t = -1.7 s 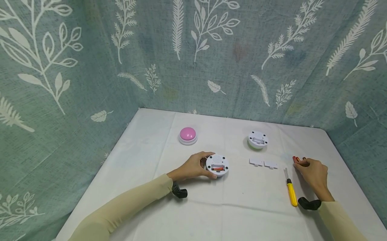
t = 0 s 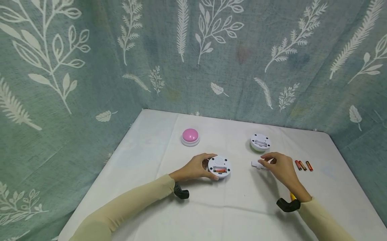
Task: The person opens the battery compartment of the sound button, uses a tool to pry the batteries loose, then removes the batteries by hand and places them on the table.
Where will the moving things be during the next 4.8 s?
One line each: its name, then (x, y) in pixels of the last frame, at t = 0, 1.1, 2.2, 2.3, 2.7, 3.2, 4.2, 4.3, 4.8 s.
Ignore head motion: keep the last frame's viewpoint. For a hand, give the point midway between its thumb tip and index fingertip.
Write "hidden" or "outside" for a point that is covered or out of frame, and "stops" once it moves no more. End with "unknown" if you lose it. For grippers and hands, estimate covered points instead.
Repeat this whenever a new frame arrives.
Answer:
red battery: (220, 171) (220, 171) (220, 172) (220, 172) (221, 172) (227, 170) (263, 160) (267, 160) (279, 160)
right hand: (253, 159) (221, 168) (214, 173) (214, 173) (215, 172) (221, 171) (258, 163) (261, 163) (274, 162)

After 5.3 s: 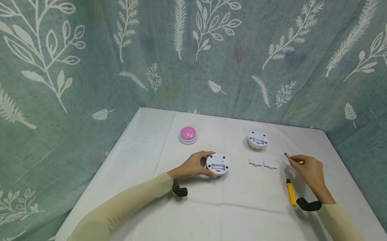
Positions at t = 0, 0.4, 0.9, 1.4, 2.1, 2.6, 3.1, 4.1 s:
white round sound button: (217, 164) (217, 164) (217, 164) (218, 164) (217, 164) (218, 164) (217, 165) (229, 150)
left hand: (208, 163) (208, 163) (208, 163) (208, 164) (208, 163) (208, 163) (208, 163) (218, 149)
right hand: (282, 160) (286, 162) (285, 163) (284, 164) (259, 160) (233, 165) (218, 168) (228, 153)

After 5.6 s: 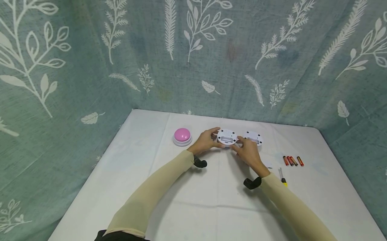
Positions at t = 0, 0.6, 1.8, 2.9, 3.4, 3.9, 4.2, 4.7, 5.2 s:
pink sound button: (183, 137) (183, 137) (183, 137) (182, 137) (182, 137) (184, 137) (186, 141) (191, 146) (196, 151)
left hand: (215, 136) (207, 135) (172, 130) (170, 135) (172, 137) (173, 137) (174, 141) (180, 146) (183, 151)
right hand: (227, 141) (226, 143) (195, 142) (183, 139) (181, 138) (182, 138) (184, 143) (191, 149) (196, 154)

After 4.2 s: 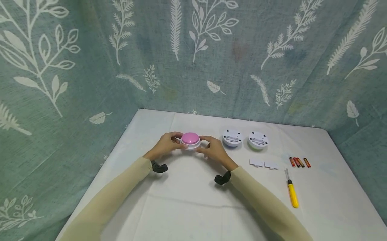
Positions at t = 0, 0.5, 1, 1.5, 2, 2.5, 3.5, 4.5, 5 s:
pink sound button: (190, 141) (196, 146) (201, 150) (204, 155) (206, 164) (205, 158) stops
left hand: (179, 141) (185, 146) (188, 151) (190, 152) (196, 159) (197, 156) (198, 159) stops
right hand: (189, 143) (196, 149) (201, 153) (206, 155) (207, 157) (203, 159) (205, 161) (206, 163) (204, 166)

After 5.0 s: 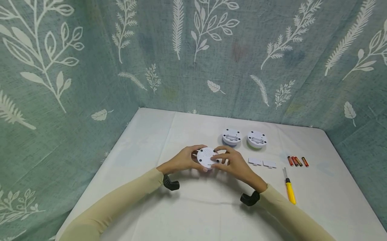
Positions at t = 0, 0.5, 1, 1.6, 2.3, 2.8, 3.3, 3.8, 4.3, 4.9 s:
white battery cover: (207, 161) (207, 161) (206, 161) (207, 161) (207, 160) (208, 159) (218, 156) (232, 157) (238, 158) (238, 160)
right hand: (204, 163) (203, 166) (203, 165) (203, 164) (204, 162) (203, 160) (210, 157) (222, 158) (233, 159) (234, 161)

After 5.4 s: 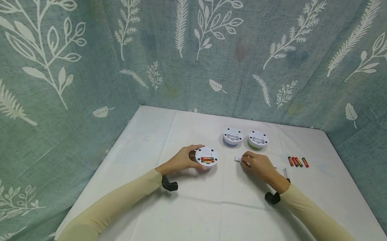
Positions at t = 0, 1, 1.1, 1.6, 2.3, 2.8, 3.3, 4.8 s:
yellow screwdriver: (288, 179) (288, 179) (288, 179) (288, 179) (292, 194) (292, 190) (286, 182) (246, 162)
right hand: (234, 162) (255, 169) (259, 171) (273, 181) (283, 185) (284, 185) (278, 172) (237, 164)

